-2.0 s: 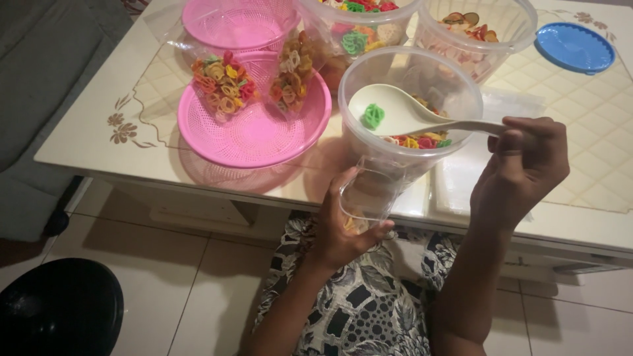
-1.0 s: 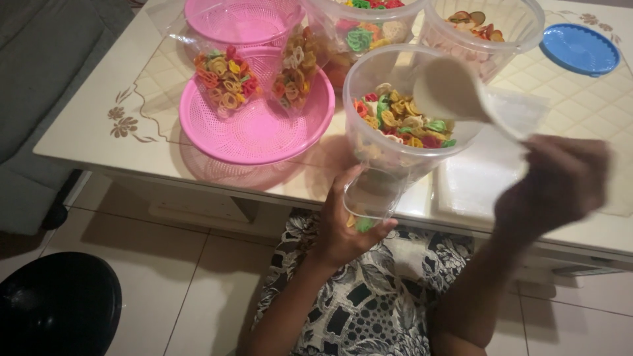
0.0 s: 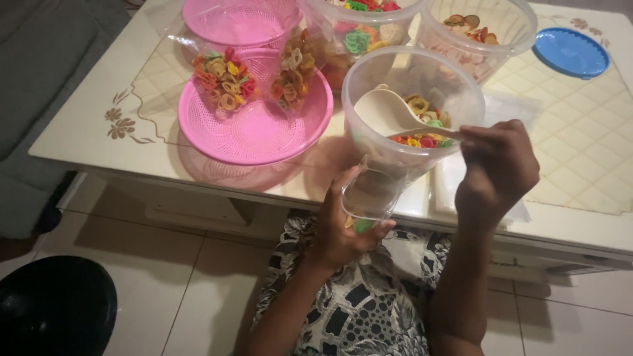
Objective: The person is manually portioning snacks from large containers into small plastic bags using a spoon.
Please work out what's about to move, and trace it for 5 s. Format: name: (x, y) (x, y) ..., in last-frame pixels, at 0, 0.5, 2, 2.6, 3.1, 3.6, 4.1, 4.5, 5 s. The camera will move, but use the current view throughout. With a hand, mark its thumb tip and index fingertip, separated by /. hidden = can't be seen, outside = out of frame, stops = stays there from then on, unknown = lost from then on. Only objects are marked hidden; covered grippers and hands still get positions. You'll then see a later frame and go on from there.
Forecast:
cream plastic spoon: (410, 122) (409, 118) (446, 123) (465, 149) (475, 138) (419, 127) (453, 107) (419, 130) (434, 121)
right hand: (464, 141)/(465, 130) (470, 140)/(463, 136) (535, 144)/(542, 139) (577, 201)/(580, 194) (578, 184)/(569, 190) (481, 157)/(483, 136) (513, 135)/(512, 132) (489, 132)/(490, 126) (516, 129)/(512, 127)

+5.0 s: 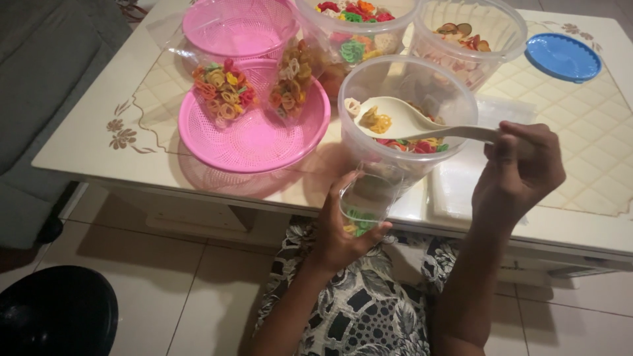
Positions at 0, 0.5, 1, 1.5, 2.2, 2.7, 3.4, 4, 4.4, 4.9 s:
cream plastic spoon: (427, 127) (452, 136) (470, 139) (422, 136) (459, 133) (472, 118) (424, 126) (450, 147) (407, 130) (419, 127)
right hand: (506, 132)/(503, 130) (567, 145)/(566, 151) (579, 168)/(579, 185) (495, 154)/(506, 148) (538, 168)/(565, 160) (566, 159)/(556, 168) (514, 128)/(508, 139) (560, 199)/(566, 196) (456, 186)/(447, 155) (498, 132)/(500, 140)

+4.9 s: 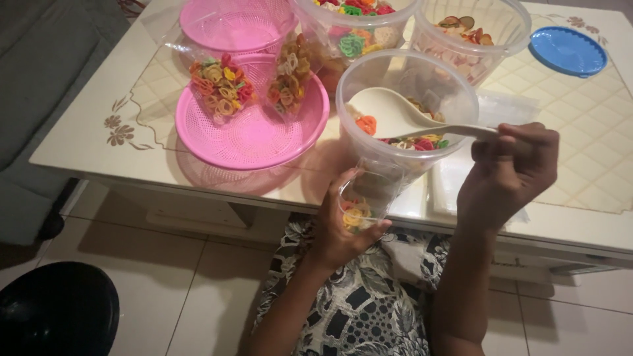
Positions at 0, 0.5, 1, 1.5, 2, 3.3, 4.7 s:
cream plastic spoon: (420, 123) (464, 138) (464, 145) (422, 125) (434, 116) (405, 127) (434, 108)
right hand: (502, 129)/(503, 136) (601, 187)/(571, 174) (585, 186)/(578, 204) (481, 146)/(482, 135) (532, 129)/(530, 138) (456, 139)/(453, 153) (463, 54)/(485, 41)

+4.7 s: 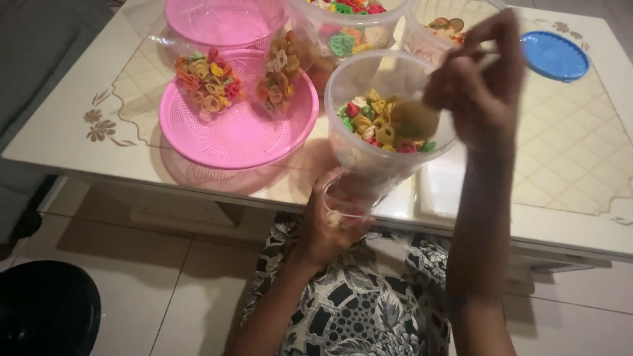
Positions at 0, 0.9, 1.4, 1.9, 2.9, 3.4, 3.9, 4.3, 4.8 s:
cream plastic spoon: (420, 114) (442, 132) (456, 135) (456, 139) (463, 172) (445, 203) (453, 139) (452, 167) (452, 167)
small clear plastic snack bag: (349, 200) (363, 214) (364, 213) (364, 215) (365, 215) (360, 215) (353, 223) (358, 197) (429, 167)
left hand: (371, 220)/(340, 171) (379, 242)/(355, 186) (381, 238)/(353, 184) (382, 237)/(354, 185) (381, 239)/(358, 185) (380, 238)/(355, 186) (372, 264)/(334, 191) (295, 114)/(384, 93) (353, 90)/(418, 60)
right hand: (451, 59)/(473, 47) (547, 114)/(561, 125) (598, 147)/(581, 154) (577, 151)/(568, 159) (568, 163)/(572, 188) (585, 271)/(564, 273) (548, 172)/(569, 178) (550, 160)/(606, 104) (416, 288)/(421, 203)

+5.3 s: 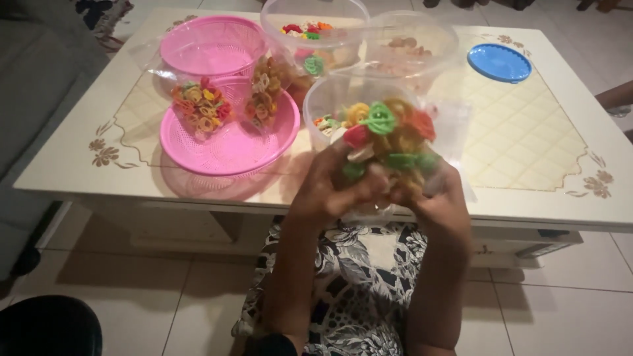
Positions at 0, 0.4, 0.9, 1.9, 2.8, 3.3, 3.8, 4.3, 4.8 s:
cream plastic spoon: (394, 131) (394, 131) (353, 112) (301, 87) (310, 80) (394, 101) (379, 103) (361, 107) (373, 97)
small clear plastic snack bag: (388, 129) (404, 137) (352, 127) (292, 121) (292, 129) (285, 131) (287, 131) (295, 132) (297, 137)
left hand: (395, 184)/(391, 142) (410, 189)/(412, 153) (367, 168)/(349, 104) (307, 138)/(289, 107) (320, 148)/(274, 83) (313, 136)/(276, 97) (314, 139)/(280, 100) (320, 142)/(285, 101) (327, 141)/(289, 101)
right hand: (379, 193)/(387, 158) (396, 183)/(391, 166) (426, 177)/(416, 147) (321, 112)/(326, 91) (318, 108)/(314, 75) (428, 96)/(446, 94) (385, 103)/(397, 103) (379, 121)/(393, 93) (408, 120)/(424, 102)

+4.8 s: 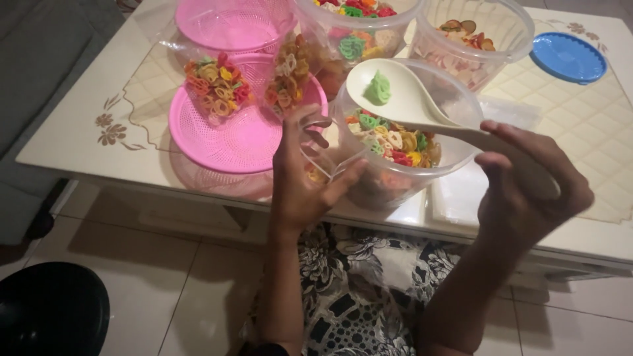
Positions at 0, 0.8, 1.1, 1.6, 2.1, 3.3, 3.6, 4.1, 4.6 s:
cream plastic spoon: (435, 119) (427, 140) (423, 144) (438, 126) (425, 123) (430, 127) (432, 129) (462, 132) (454, 119)
small clear plastic snack bag: (325, 154) (320, 150) (311, 142) (311, 143) (333, 162) (317, 156) (317, 155) (332, 165) (339, 169)
left hand: (363, 162)/(320, 107) (357, 157)/(318, 109) (343, 144)/(305, 103) (345, 150)/(308, 105) (370, 170)/(324, 115) (354, 157)/(313, 112) (354, 157)/(314, 112) (367, 171)/(323, 117) (381, 178)/(336, 123)
right hand: (476, 152)/(501, 129) (441, 155)/(452, 145) (456, 144)/(463, 135) (495, 131)/(499, 130) (455, 190)/(481, 186) (456, 141)/(471, 134) (470, 135)/(480, 129) (540, 181)/(553, 173) (460, 182)/(482, 182)

